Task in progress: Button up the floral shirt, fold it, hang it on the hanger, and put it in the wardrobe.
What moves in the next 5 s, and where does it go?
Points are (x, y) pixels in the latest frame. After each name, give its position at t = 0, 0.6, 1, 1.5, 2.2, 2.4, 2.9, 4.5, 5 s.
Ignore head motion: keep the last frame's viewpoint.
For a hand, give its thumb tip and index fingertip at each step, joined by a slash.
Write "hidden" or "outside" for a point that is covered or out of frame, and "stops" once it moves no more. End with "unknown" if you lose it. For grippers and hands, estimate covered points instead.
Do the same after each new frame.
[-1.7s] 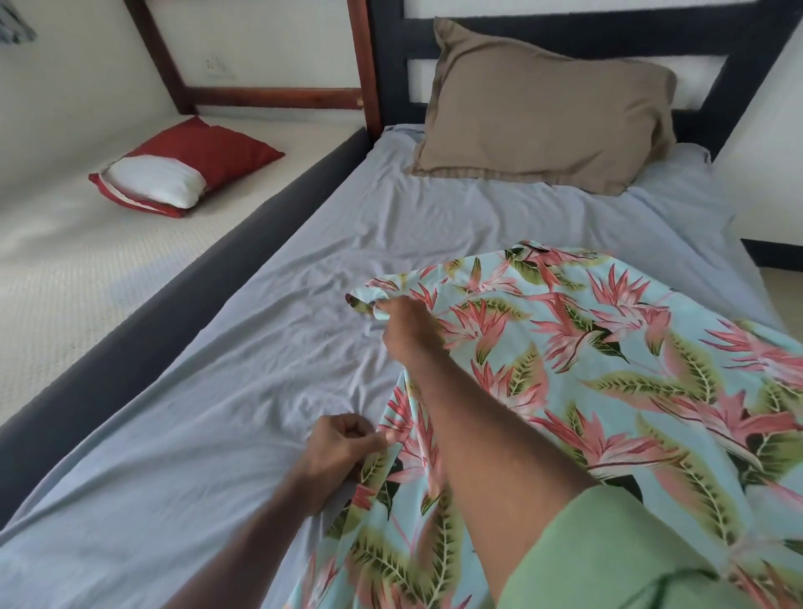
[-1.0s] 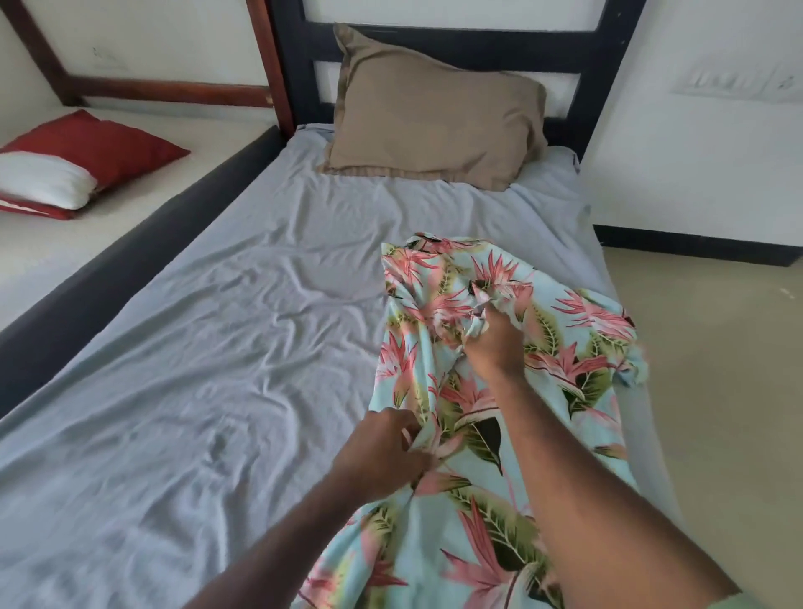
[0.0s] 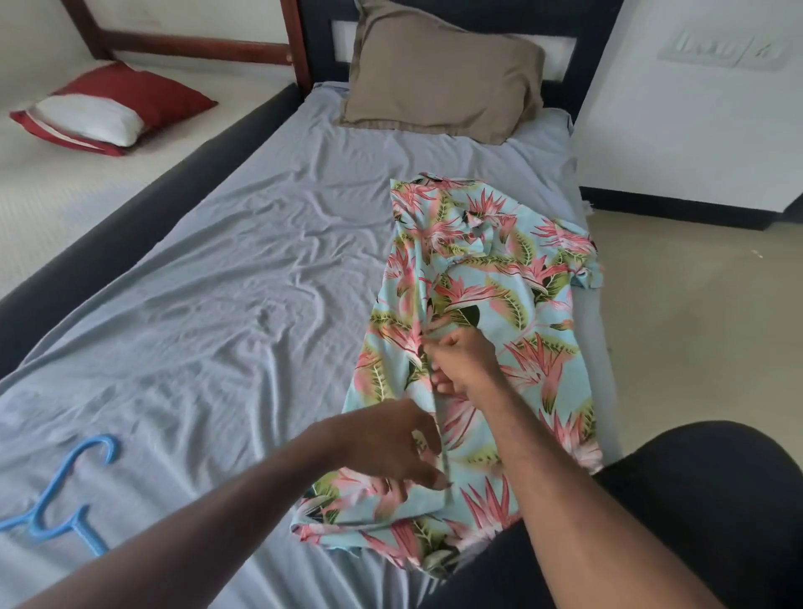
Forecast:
floral shirt: (470, 352) (459, 350) (479, 339) (474, 321) (461, 320) (461, 322) (452, 356) (436, 357) (435, 385)
left hand: (441, 475)/(437, 453) (479, 410)/(465, 415) (608, 350)/(563, 342) (539, 354)/(533, 357) (477, 315)/(482, 324) (457, 321)/(470, 327) (468, 318)/(476, 331) (334, 455)/(367, 444) unknown
right hand: (426, 351)/(435, 355) (485, 349)/(498, 354) (605, 299)/(599, 311) (572, 257)/(590, 279) (460, 224)/(465, 193) (486, 258)/(474, 260) (488, 412)/(482, 390) (482, 468)/(421, 456) (446, 479)/(427, 484)

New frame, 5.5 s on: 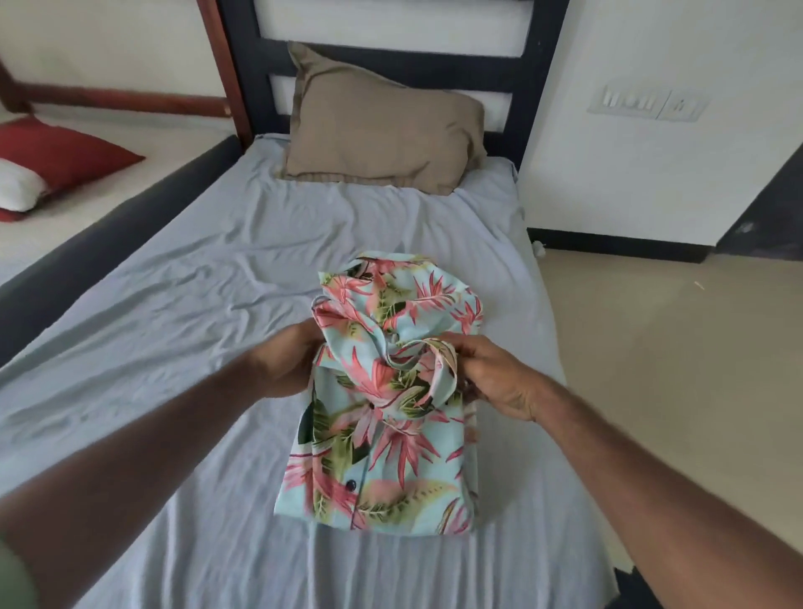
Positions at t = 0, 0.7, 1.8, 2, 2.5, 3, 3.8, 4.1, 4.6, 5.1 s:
floral shirt: (389, 402) (397, 344) (349, 380) (349, 380) (349, 380) (349, 380) (390, 338) (348, 390) (273, 443) (258, 454)
blue plastic hanger: outside outside outside outside outside (201, 449) (243, 415) (239, 436) (243, 437) (285, 400)
left hand: (342, 337)/(363, 345) (361, 277)/(361, 282) (150, 517)/(114, 547) outside outside (115, 433)/(148, 453) (154, 396)/(183, 415) (144, 400)/(170, 424) (213, 423)/(204, 436) (184, 489)/(156, 520)
right hand: (432, 361)/(412, 356) (442, 288)/(443, 295) (215, 480)/(210, 486) outside outside (316, 408)/(298, 373) (351, 407)/(360, 401) (252, 423)/(258, 420) (209, 438)/(197, 418) (248, 409)/(256, 411)

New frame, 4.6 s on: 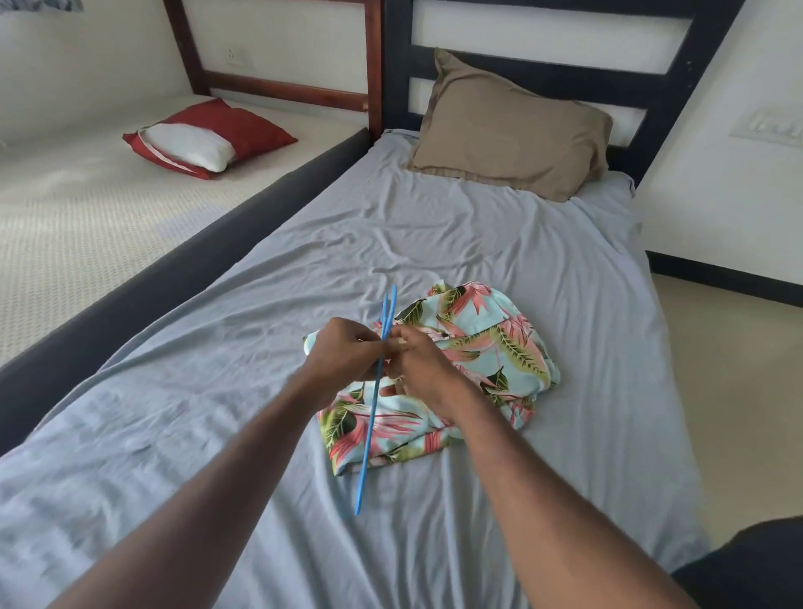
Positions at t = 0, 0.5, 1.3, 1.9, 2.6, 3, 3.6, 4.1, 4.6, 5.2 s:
floral shirt: (445, 370) (426, 379) (431, 376) (456, 367) outside outside hidden hidden hidden hidden
blue plastic hanger: (379, 377) (412, 359) (476, 319) (498, 266) outside outside hidden hidden hidden hidden
left hand: (397, 348)/(386, 357) (354, 398)/(332, 415) (342, 408)/(330, 423) (388, 318)/(375, 320) outside outside unknown
right hand: (384, 361)/(373, 345) (412, 346)/(411, 352) (498, 300)/(493, 311) (524, 247)/(515, 269) outside outside unknown

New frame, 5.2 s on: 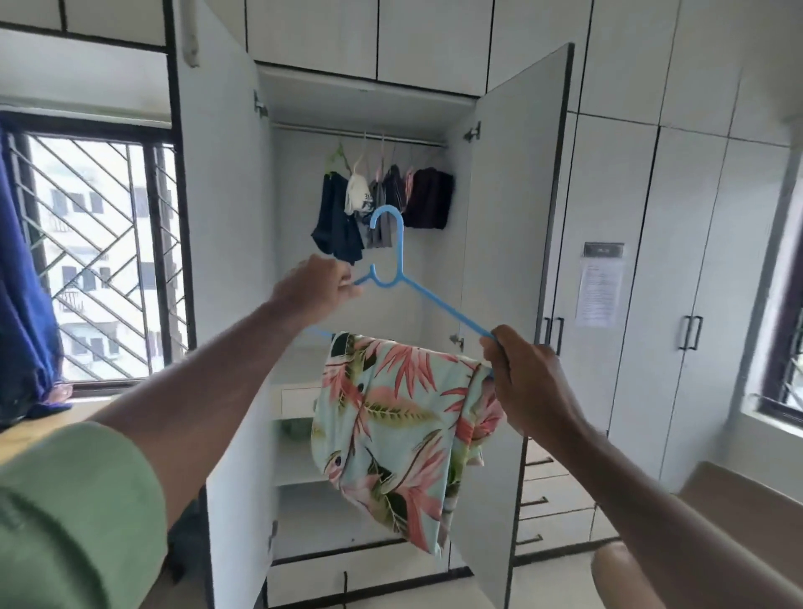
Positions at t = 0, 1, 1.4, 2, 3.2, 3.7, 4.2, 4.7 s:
floral shirt: (401, 427) (321, 253) (309, 236) (303, 195) stops
blue plastic hanger: (389, 289) (319, 191) (306, 185) (304, 155) (298, 165) (304, 169) stops
left hand: (358, 288)/(342, 294) (298, 230)/(289, 234) (287, 220)/(288, 226) (291, 198)/(289, 202) (292, 196)/(292, 199) (318, 219)/(312, 223) (378, 244)/(371, 249) (472, 294)/(465, 298)
right hand: (485, 340)/(487, 354) (349, 198)/(347, 210) (326, 194)/(326, 199) (316, 160)/(315, 160) (306, 173)/(307, 170) (342, 210)/(341, 208) (405, 237)/(406, 239) (510, 308)/(504, 303)

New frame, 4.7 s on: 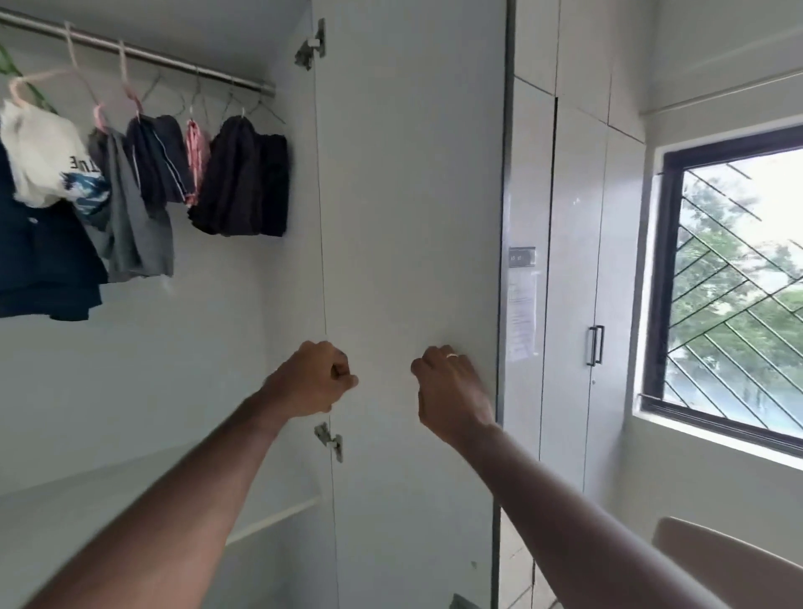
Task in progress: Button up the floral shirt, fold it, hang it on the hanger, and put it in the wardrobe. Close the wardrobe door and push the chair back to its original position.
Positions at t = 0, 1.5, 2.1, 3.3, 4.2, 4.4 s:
wardrobe door with keyhole: (412, 301) (264, 419) (254, 414) (263, 409) stops
left hand: (352, 378)/(337, 394) outside outside outside unknown
right hand: (437, 397)/(423, 386) (174, 559)/(175, 519) (133, 503)/(145, 517) outside outside outside

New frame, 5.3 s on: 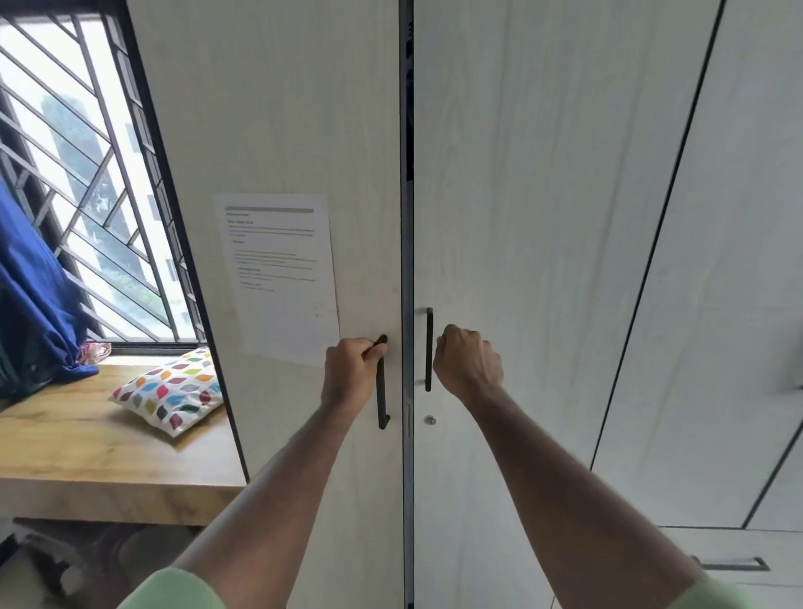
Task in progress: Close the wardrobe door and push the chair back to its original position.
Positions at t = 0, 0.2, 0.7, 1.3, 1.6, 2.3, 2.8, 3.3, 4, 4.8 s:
wardrobe door with keyhole: (533, 301) (533, 301) (529, 280) (527, 285) (527, 292) (516, 285) (513, 322) (513, 322) (513, 322) hidden
wardrobe door with paper notice: (301, 301) (304, 288) (308, 280) (309, 294) (309, 300) (308, 293) (310, 302) (310, 302) hidden hidden
left hand: (382, 346)/(370, 370) (385, 345)/(373, 366) (398, 326)/(400, 337) (398, 324)/(400, 333) (393, 331)/(395, 344) (399, 319)/(397, 331) (428, 333)/(409, 353) (659, 478)/(622, 479) outside outside
right hand: (450, 339)/(451, 348) (446, 336)/(448, 346) (432, 318)/(434, 331) (431, 319)/(428, 338) (434, 327)/(431, 346) (427, 315)/(427, 336) (463, 337)/(466, 350) (736, 537)/(719, 542) outside outside

